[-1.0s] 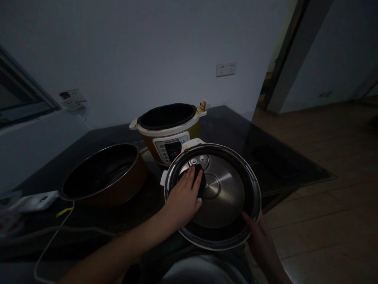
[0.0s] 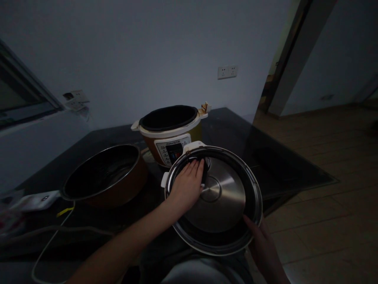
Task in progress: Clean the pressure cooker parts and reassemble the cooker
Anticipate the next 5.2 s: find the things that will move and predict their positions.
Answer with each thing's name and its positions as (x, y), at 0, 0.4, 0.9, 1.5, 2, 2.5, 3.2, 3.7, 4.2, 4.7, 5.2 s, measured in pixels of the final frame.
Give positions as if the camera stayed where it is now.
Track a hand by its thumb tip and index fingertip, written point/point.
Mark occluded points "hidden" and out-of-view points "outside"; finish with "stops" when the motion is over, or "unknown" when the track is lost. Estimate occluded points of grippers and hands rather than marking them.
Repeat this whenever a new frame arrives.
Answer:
black cleaning cloth: (198, 170) (204, 180) (194, 145) (194, 160) (190, 164) (174, 185) (221, 263) (216, 261) (245, 235) (249, 189) (218, 161)
left hand: (199, 183)/(203, 162) (200, 196)/(209, 178) (188, 166)/(202, 148) (189, 170)/(199, 161) (190, 170)/(200, 159) (159, 200)/(174, 194) outside/(234, 253) outside/(230, 256) (246, 236)/(254, 216) (244, 178)/(253, 179) (212, 153)/(216, 150)
right hand: (244, 215)/(245, 200) (245, 217)/(248, 201) (245, 215)/(247, 201) (243, 223)/(242, 209) (244, 219)/(246, 204) (242, 219)/(245, 204) (245, 220)/(244, 202) (247, 220)/(245, 203) unknown

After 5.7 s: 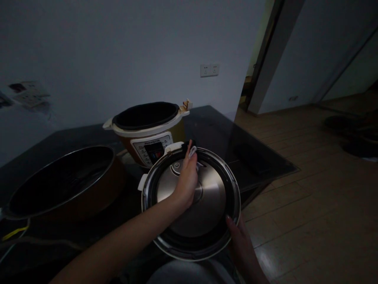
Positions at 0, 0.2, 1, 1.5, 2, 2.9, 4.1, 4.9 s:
round pressure cooker lid: (191, 200) (191, 199) (195, 196) (198, 197) (197, 198) hidden (208, 193) (235, 164)
black cleaning cloth: (207, 159) (210, 159) (209, 249) (154, 215) (166, 165) (199, 212) (151, 213) (173, 193)
right hand: (227, 211)/(225, 196) (226, 211)/(227, 197) (229, 208)/(223, 202) (225, 217)/(224, 204) (225, 221)/(227, 203) unknown

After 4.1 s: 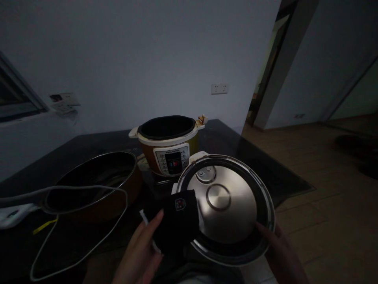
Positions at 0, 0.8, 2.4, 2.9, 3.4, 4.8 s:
round pressure cooker lid: (223, 206) (251, 178) (228, 169) (257, 173) (289, 179) (238, 221)
black cleaning cloth: (172, 220) (189, 202) hidden hidden (179, 156) (183, 168)
left hand: (163, 209)/(168, 204) (180, 193)/(183, 191) unknown
right hand: (256, 220)/(256, 204) (278, 211)/(277, 198) (278, 217)/(259, 210) (282, 224)/(286, 223) (334, 130)/(300, 140) (292, 228)/(282, 230)

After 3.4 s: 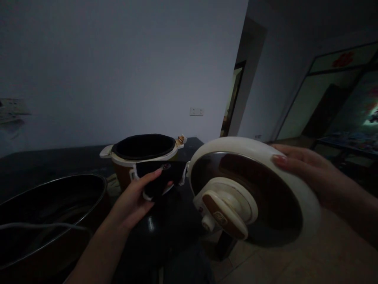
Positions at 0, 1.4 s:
round pressure cooker lid: (249, 194) (216, 241)
black cleaning cloth: (159, 178) (162, 189)
left hand: (163, 171)/(165, 164) (166, 189)/(166, 186)
right hand: (268, 158)/(253, 163) (259, 238)/(253, 242)

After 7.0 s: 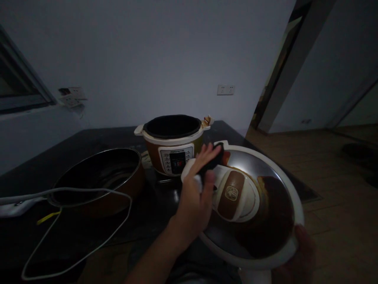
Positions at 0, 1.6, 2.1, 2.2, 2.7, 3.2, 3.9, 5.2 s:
round pressure cooker lid: (245, 204) (239, 201) (233, 206) (231, 207) (225, 209) stops
black cleaning cloth: (208, 164) (215, 231) (185, 210) (178, 202) (199, 195) (204, 177) (202, 184) (208, 216)
left hand: (212, 169)/(214, 157) (202, 233)/(212, 213) (178, 203)/(176, 192) (169, 197)/(167, 188) (200, 201)/(198, 184) (204, 176)/(205, 170) (202, 187)/(206, 179) (201, 221)/(222, 215)
right hand: (291, 223)/(284, 223) (281, 215)/(270, 209) unknown

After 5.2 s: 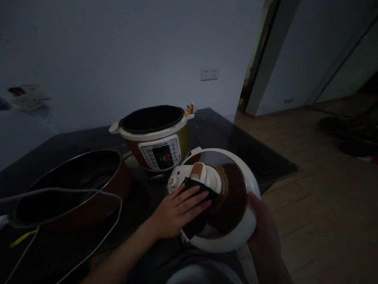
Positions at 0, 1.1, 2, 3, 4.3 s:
black cleaning cloth: (197, 207) (185, 227) (244, 222) (210, 149) (236, 178)
left hand: (191, 213)/(210, 204) (191, 236)/(185, 219) (249, 248)/(268, 228) (216, 146)/(223, 143) (243, 196)/(247, 167)
right hand: (246, 192)/(240, 189) (263, 190)/(242, 185) unknown

